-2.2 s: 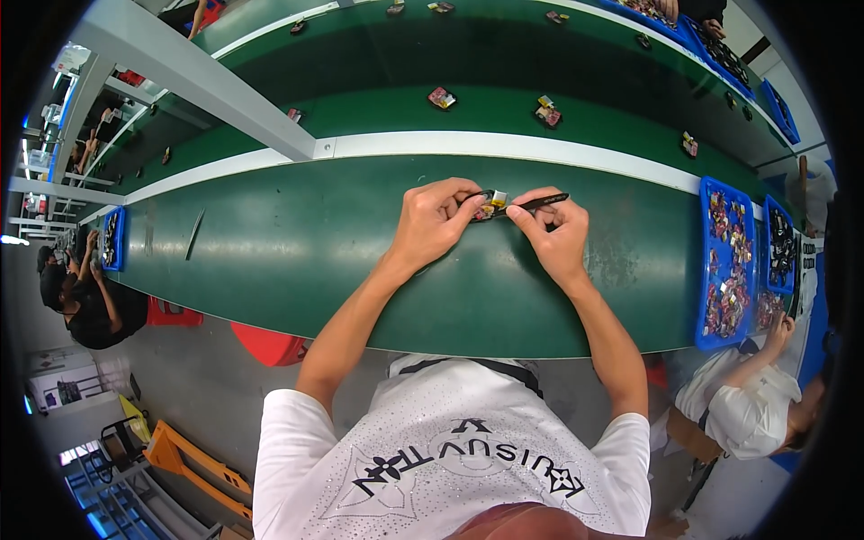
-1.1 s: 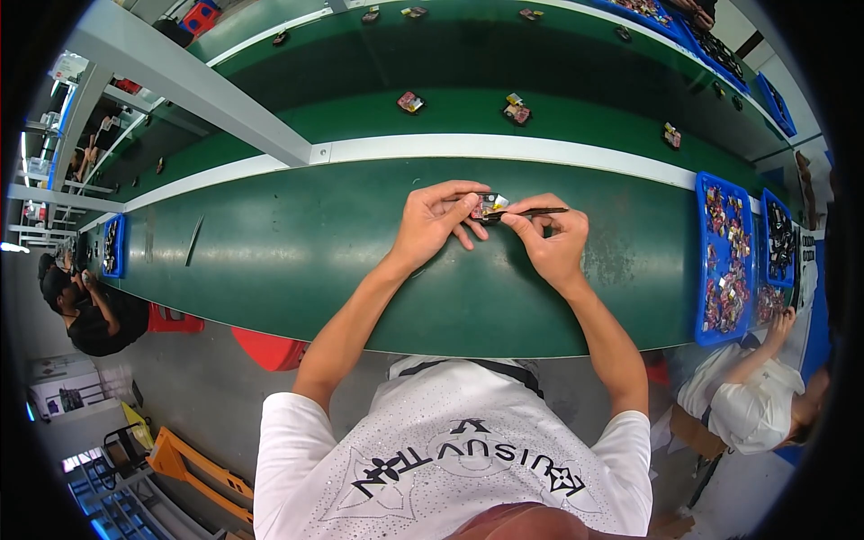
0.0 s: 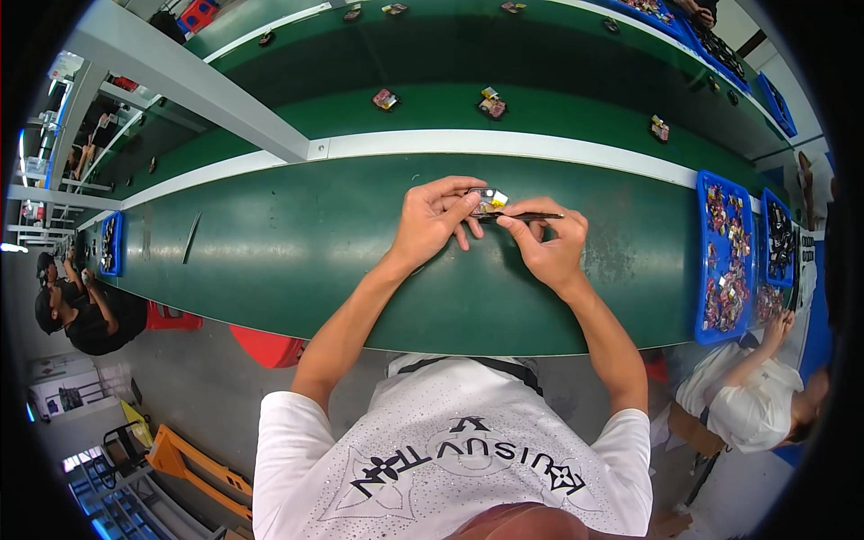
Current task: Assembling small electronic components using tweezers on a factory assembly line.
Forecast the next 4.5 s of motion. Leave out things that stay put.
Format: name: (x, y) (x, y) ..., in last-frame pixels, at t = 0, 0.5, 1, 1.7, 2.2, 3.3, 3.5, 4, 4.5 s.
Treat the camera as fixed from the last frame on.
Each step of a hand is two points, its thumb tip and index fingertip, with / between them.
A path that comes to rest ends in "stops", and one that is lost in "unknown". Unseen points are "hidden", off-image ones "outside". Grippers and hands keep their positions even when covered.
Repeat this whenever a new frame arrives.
black tweezers: (527, 216) (525, 234) (545, 199) (527, 205) (520, 206) (546, 199) stops
small black electronic module: (487, 202) (503, 208) (467, 139) (404, 99) stops
small black electronic module: (491, 104) (491, 104) (491, 104) (485, 106) (470, 112) (511, 192) (507, 193) (517, 198) (528, 205)
left hand: (476, 196)/(485, 186) (484, 205)/(487, 190) (443, 132)/(442, 129) (457, 103)/(438, 124) (443, 103)/(437, 105) (481, 179)/(481, 170) (484, 183)/(485, 172) (487, 187)/(489, 176) (494, 192)/(500, 179)
right hand: (504, 216)/(510, 209) (502, 225)/(503, 225) (522, 198)/(528, 191) (510, 207)/(519, 197) (506, 209)/(513, 201) (525, 200)/(531, 193) stops

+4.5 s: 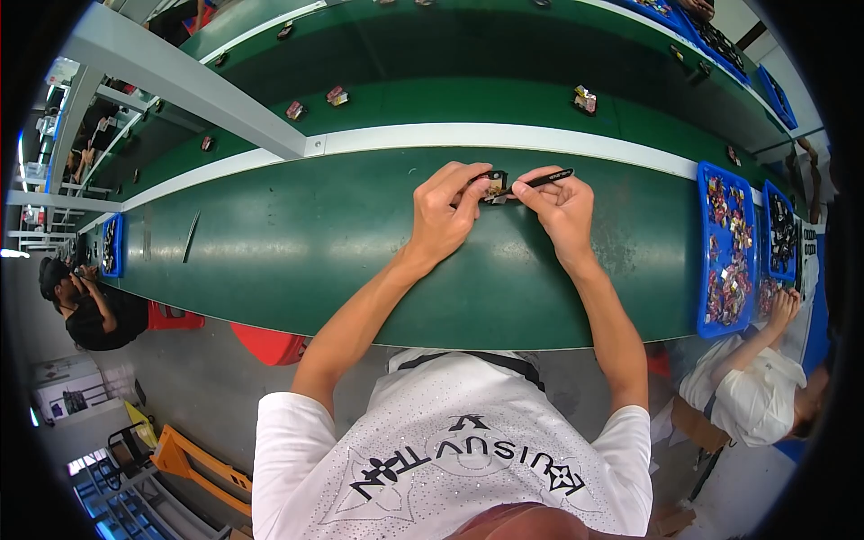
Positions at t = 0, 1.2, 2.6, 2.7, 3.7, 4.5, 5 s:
black tweezers: (537, 182) (541, 194) (543, 197) (543, 196) (535, 219) (538, 194) (526, 197)
small black electronic module: (493, 188) (504, 192) (508, 194) (508, 194) (510, 194) (417, 98) (327, 112)
small black electronic module: (585, 99) (585, 99) (585, 99) (585, 99) (585, 99) (585, 99) (533, 109)
left hand: (483, 180)/(489, 168) (490, 182)/(495, 175) (489, 177)/(498, 173) (489, 178)/(498, 174) (495, 187)/(499, 175) (392, 82)/(379, 82) (476, 94)/(460, 104)
right hand: (519, 188)/(522, 181) (519, 197)/(524, 194) (519, 200)/(525, 196) (519, 200)/(525, 196) (514, 209)/(515, 209) (518, 193)/(526, 185) (514, 197)/(521, 194)

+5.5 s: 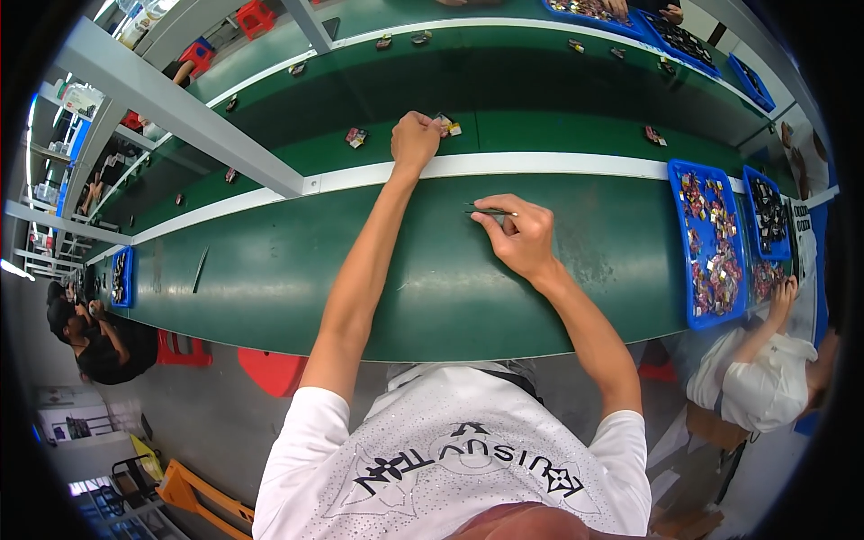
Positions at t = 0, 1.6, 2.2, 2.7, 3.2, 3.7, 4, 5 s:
black tweezers: (491, 211) (508, 201) (506, 201) (506, 210) (500, 217) (499, 213) (495, 223) (487, 233)
small black electronic module: (444, 126) (448, 203) (447, 204) (449, 206) stops
left hand: (436, 119)/(428, 127) (458, 201)/(460, 198) (454, 201)/(457, 198) (453, 200)/(464, 200) (452, 201)/(462, 202) (451, 200)/(459, 202) stops
right hand: (481, 215)/(486, 209) (488, 207)/(491, 201) (488, 209)/(490, 203) (484, 213)/(489, 210) (479, 218)/(483, 214) (477, 219)/(482, 212) (472, 223)/(478, 216) (469, 229)/(469, 228)

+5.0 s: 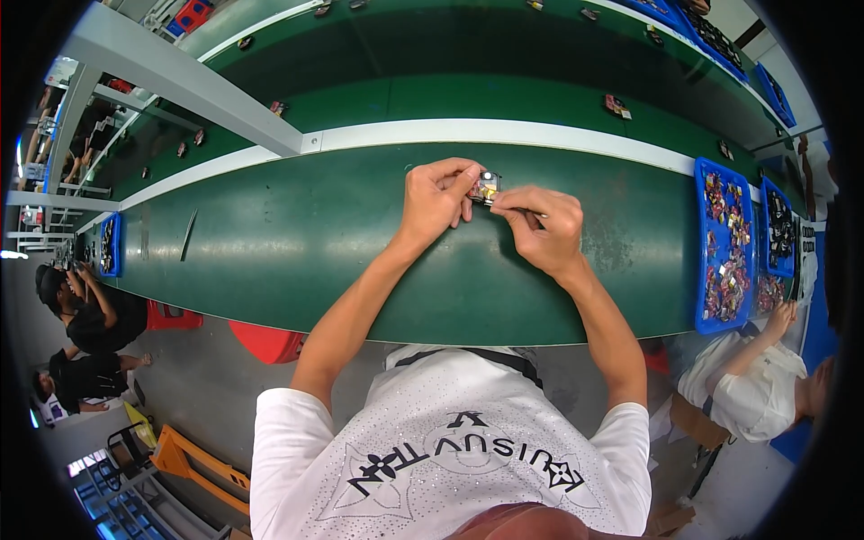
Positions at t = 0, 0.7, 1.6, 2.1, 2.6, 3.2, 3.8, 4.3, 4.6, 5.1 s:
black tweezers: (521, 211) (525, 212) (519, 183) (525, 180) (524, 179) (544, 172) (541, 174) (542, 175) (543, 175) (537, 185)
small black electronic module: (486, 186) (490, 185) (404, 76) (299, 90) stops
small black electronic module: (617, 105) (617, 105) (617, 105) (617, 105) (590, 116) (508, 177) (505, 176) (503, 177) stops
left hand: (475, 170)/(483, 174) (486, 184)/(484, 173) (391, 64)/(378, 67) (558, 75)/(548, 76) (543, 97)/(534, 99) (484, 162)/(479, 159) (488, 166)/(485, 162) (489, 170)/(485, 163) (486, 164)/(490, 163) (486, 164)/(495, 168)
right hand: (500, 204)/(503, 204) (504, 202)/(506, 204) (506, 182)/(513, 178) (509, 180)/(517, 176) (506, 183)/(515, 179) (518, 175)/(525, 170) (517, 177)/(524, 173) (520, 178)/(524, 172) (520, 179)/(525, 173) (513, 189)/(517, 186)

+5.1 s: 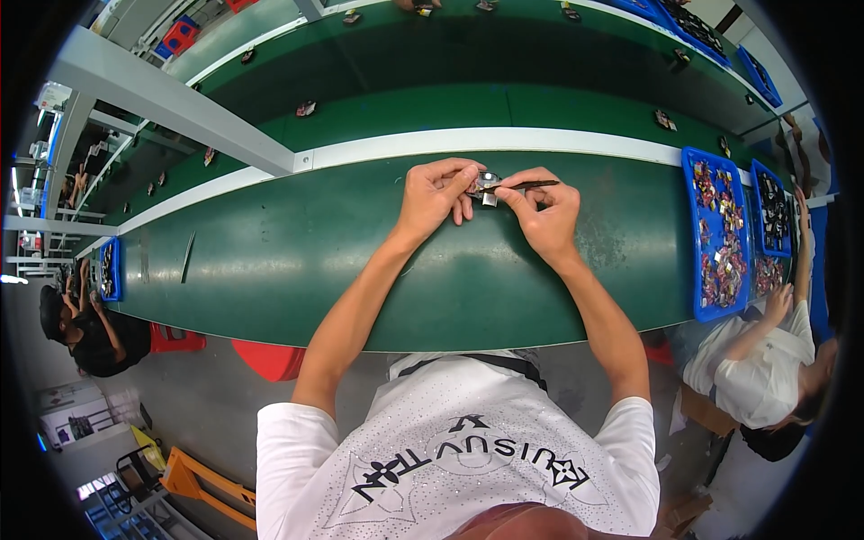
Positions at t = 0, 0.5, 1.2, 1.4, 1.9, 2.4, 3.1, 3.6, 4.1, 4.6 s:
black tweezers: (525, 185) (523, 188) (524, 192) (524, 191) (521, 194) (516, 211) (511, 210) (507, 201) (504, 191) (507, 189)
small black electronic module: (485, 186) (484, 183) (485, 184) (484, 185) (481, 184) (483, 185) (481, 187) (445, 177) (407, 119) (390, 97)
left hand: (473, 168)/(483, 171) (471, 167)/(481, 168) (473, 171)/(481, 170) (473, 172)/(478, 171) (470, 170)/(477, 168) (471, 170)/(478, 172) (481, 180)/(480, 175) (463, 176)/(463, 170) (422, 114)/(419, 104) (401, 91)/(392, 82)
right hand: (502, 190)/(506, 187) (500, 190)/(505, 183) (499, 191)/(506, 186) (500, 192)/(506, 186) (497, 194)/(504, 187) (496, 201)/(498, 201) (496, 202)/(496, 201) (483, 202)/(483, 201) (486, 191)/(496, 183) (488, 187)/(497, 181)

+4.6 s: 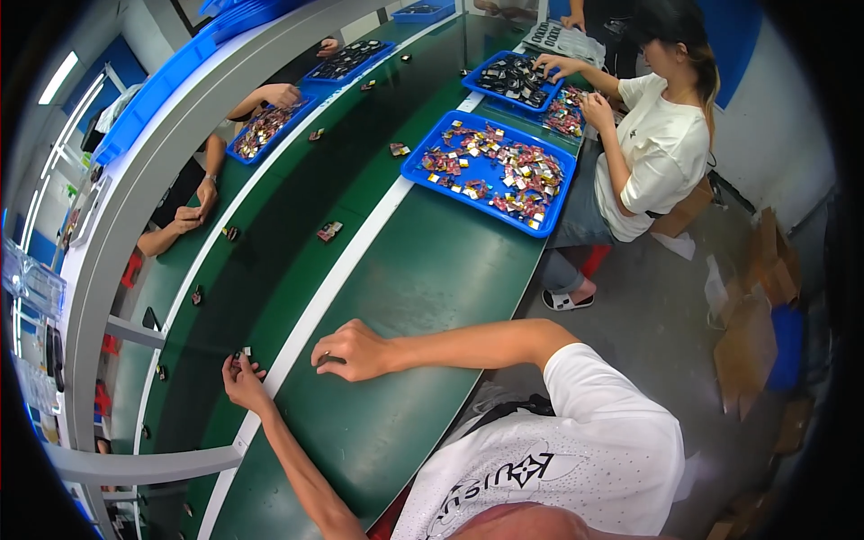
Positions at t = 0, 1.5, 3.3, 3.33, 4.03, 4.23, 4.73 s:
black tweezers: (331, 359) (333, 363) (342, 320) stops
small black electronic module: (246, 356) (223, 403) stops
small black electronic module: (328, 231) (328, 231) (303, 362) stops
left hand: (241, 356)/(232, 354) (284, 284)/(287, 275) (312, 352)/(312, 349) (313, 351)/(312, 348) (315, 353)/(315, 346) stops
right hand: (321, 370)/(320, 362) (328, 373)/(326, 366) (332, 338)/(333, 332) stops

